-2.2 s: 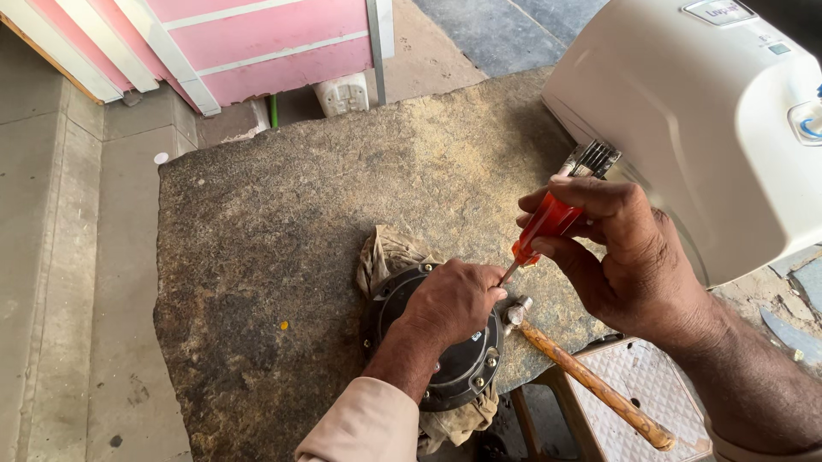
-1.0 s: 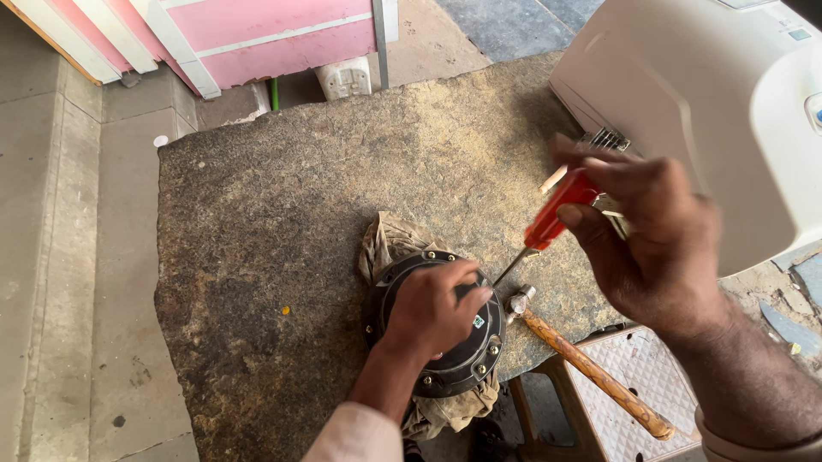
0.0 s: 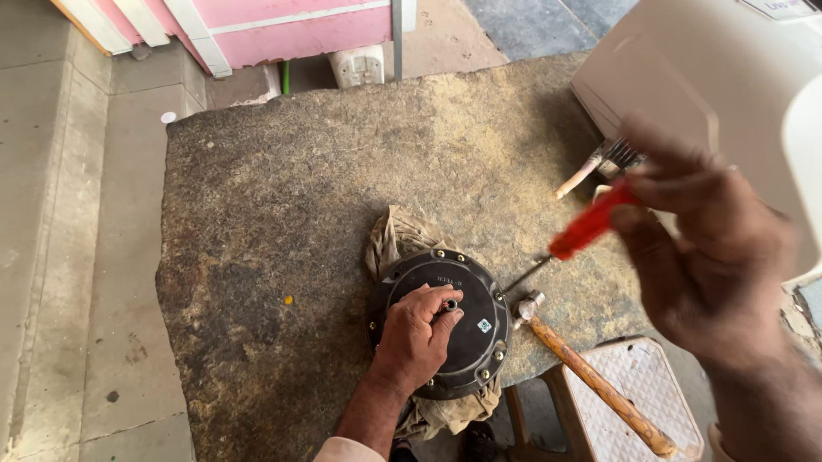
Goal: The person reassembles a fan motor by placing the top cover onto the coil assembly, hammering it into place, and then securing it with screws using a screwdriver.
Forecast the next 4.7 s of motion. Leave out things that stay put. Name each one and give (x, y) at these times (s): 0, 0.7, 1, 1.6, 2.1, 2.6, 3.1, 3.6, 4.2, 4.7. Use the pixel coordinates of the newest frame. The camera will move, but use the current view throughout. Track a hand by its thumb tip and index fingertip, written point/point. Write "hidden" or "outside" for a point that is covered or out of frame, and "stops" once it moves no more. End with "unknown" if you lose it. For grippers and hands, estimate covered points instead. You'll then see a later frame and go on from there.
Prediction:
red-handled screwdriver: (560, 248) (548, 245) (548, 255) (540, 244) (558, 254) (511, 244) (532, 234) (532, 246) (521, 242) (558, 246)
small brass screw: (498, 296) (506, 293) (499, 295) (485, 279) (485, 271) (480, 265) (477, 264) (477, 270) (483, 264) (495, 275)
left hand: (459, 309)/(460, 295) (457, 311)/(458, 295) (459, 310)/(459, 297) (462, 315)/(460, 303) (461, 316)/(453, 306) (466, 319)/(451, 310) (460, 322)/(456, 301) (462, 322)/(456, 311) (464, 324)/(455, 313) (471, 325)/(452, 312)
right hand: (599, 217)/(633, 203) (549, 219)/(594, 199) (587, 215)/(621, 212) (603, 220)/(605, 228) (624, 234)/(595, 242) (609, 228)/(594, 261) (605, 216)/(587, 232) (607, 241)/(598, 257) (592, 232)/(591, 252) (613, 244)/(619, 262)

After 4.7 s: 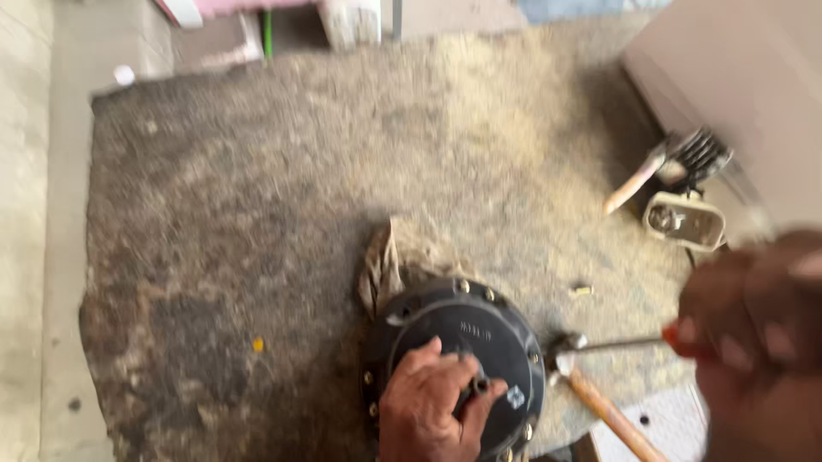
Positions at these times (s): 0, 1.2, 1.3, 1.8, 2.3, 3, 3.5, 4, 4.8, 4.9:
red-handled screwdriver: (652, 341) (715, 408) stops
small brass screw: (534, 354) (520, 433) stops
small brass screw: (581, 290) (572, 293) (563, 294) (520, 331) (515, 326) (518, 332) stops
left hand: (485, 388)/(461, 368) (472, 380)/(453, 356) (482, 388)/(463, 362) (477, 373)/(461, 362) stops
right hand: (756, 353)/(740, 362) (574, 294)/(569, 290) (568, 287)/(565, 285) (533, 332)/(526, 329) (519, 328)/(515, 324) (523, 343)/(520, 328) (525, 338)/(519, 329) (517, 339)/(523, 331) (517, 341)/(513, 333) (517, 341)/(516, 332)

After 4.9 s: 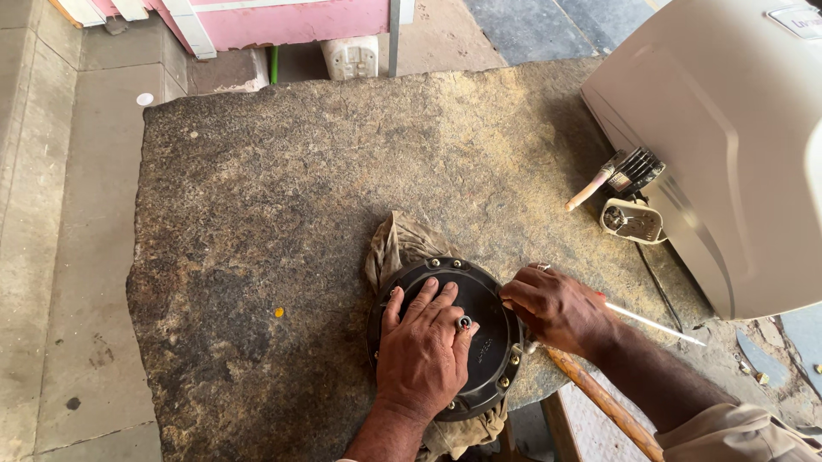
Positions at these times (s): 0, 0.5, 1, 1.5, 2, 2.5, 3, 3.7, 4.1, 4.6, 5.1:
red-handled screwdriver: (618, 309) (618, 309) (618, 309) (580, 265) (620, 248) (613, 246) (605, 243) (608, 265) (618, 287) (601, 263) (615, 278)
small brass screw: (502, 302) (500, 300) (504, 301) (504, 301) hidden hidden hidden (545, 311) (539, 312) (539, 308) (541, 303)
left hand: (472, 326)/(459, 319) (470, 325)/(458, 317) (468, 326)/(455, 318) (483, 322)/(464, 300) (536, 284)/(534, 279) (530, 285)/(523, 278) (519, 283)/(513, 281) (469, 328)/(475, 308) (468, 325)/(474, 308) (465, 325)/(471, 309) (472, 325)/(476, 308)
right hand: (504, 308)/(503, 301) (506, 304)/(506, 296) (510, 301)/(514, 294) (593, 280)/(558, 248) (627, 245)/(691, 169) (624, 241)/(682, 171) (603, 236)/(681, 165) (631, 228)/(663, 225) (638, 265)/(698, 252) (598, 228)/(651, 213) (655, 254)/(699, 246)

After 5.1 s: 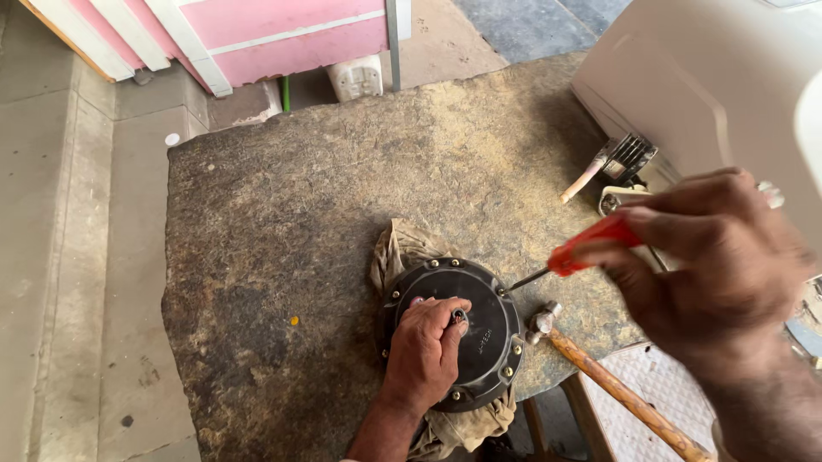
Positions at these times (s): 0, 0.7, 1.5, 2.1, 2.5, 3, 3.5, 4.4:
red-handled screwdriver: (561, 262) (564, 244) (530, 211) (520, 226) (517, 217) (496, 228) (516, 216) (514, 204)
small brass screw: (502, 291) (519, 283) (482, 233) (476, 239) (474, 236) (479, 241) (483, 232) (484, 222)
left hand: (464, 321)/(468, 305) (465, 321)/(468, 307) (465, 330)/(464, 316) (460, 336)/(459, 324) (457, 337)/(455, 322) (466, 337)/(461, 324) (470, 348)/(464, 330) (473, 344)/(453, 327)
right hand: (595, 237)/(633, 225) (586, 210)/(615, 208) (650, 201)/(572, 248) (604, 220)/(568, 234) (590, 215)/(563, 227) (577, 216)/(559, 224) (582, 205)/(565, 213) (584, 195)/(572, 202)

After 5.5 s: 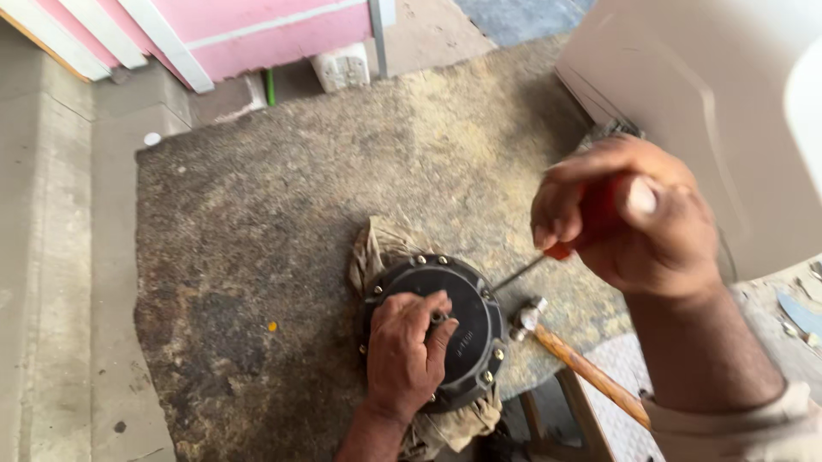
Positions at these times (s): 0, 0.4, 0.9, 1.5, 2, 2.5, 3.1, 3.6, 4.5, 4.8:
red-handled screwdriver: (554, 252) (725, 224) (604, 236) (554, 280) (554, 280) (554, 280) (549, 243) (557, 216) stops
round black fan motor: (433, 334) (429, 345) (374, 296) (391, 320) (435, 352) (430, 345) (423, 341) (436, 343) (418, 343) (418, 343)
wooden-handled hammer: (600, 379) (600, 379) (600, 379) (600, 379) (600, 379) (600, 379) (594, 320) (601, 332) stops
left hand: (452, 321)/(440, 308) (388, 310)/(396, 307) (277, 305)/(302, 289) (292, 309)/(322, 298) (378, 300)/(394, 302) (384, 331)/(352, 325) (381, 326)/(341, 343) (383, 314)/(337, 332) (450, 382)/(391, 282) (451, 387)/(393, 286)
right hand: (631, 196)/(579, 208) (796, 200)/(804, 156) (616, 261)/(623, 252) (570, 327)/(584, 297) (474, 365)/(452, 338) (482, 324)/(504, 322) (563, 312)/(572, 293) (481, 284)/(493, 298) (431, 338)/(420, 310) (425, 336)/(427, 317)

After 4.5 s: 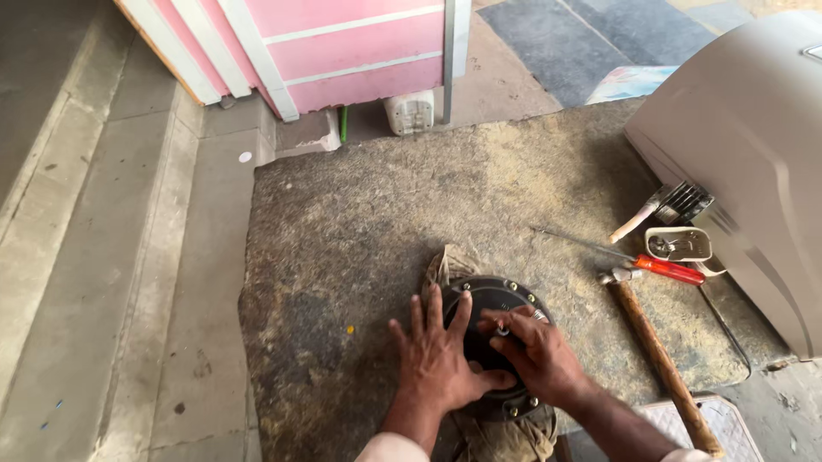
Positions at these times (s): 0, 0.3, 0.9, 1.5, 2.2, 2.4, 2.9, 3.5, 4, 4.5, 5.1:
red-handled screwdriver: (623, 255) (623, 255) (623, 255) (623, 255) (623, 255) (623, 255) (623, 255) (623, 255) (623, 255) (623, 255) (644, 258)
wooden-handled hammer: (659, 357) (659, 357) (648, 329) (593, 372) (623, 366) (626, 358) (628, 332) (632, 340) (628, 336) (634, 346) (634, 346)
left hand: (509, 384)/(462, 290) (510, 388)/(463, 294) (508, 335)/(497, 309) (478, 306)/(487, 316) (507, 330)/(499, 321) (506, 326)/(499, 318) (504, 319)/(485, 308) (505, 316)/(500, 310) (511, 316)/(501, 311) (507, 328)/(499, 324) (514, 335)/(502, 304)
right hand: (495, 342)/(487, 316) (490, 340)/(493, 324) (620, 327)/(639, 307) (586, 401)/(578, 343) (621, 380)/(622, 340) (607, 363)/(602, 328) (602, 335)/(608, 321) (605, 340)/(607, 321) (602, 336)/(607, 317) (623, 311)/(642, 285) (650, 284)/(664, 276)

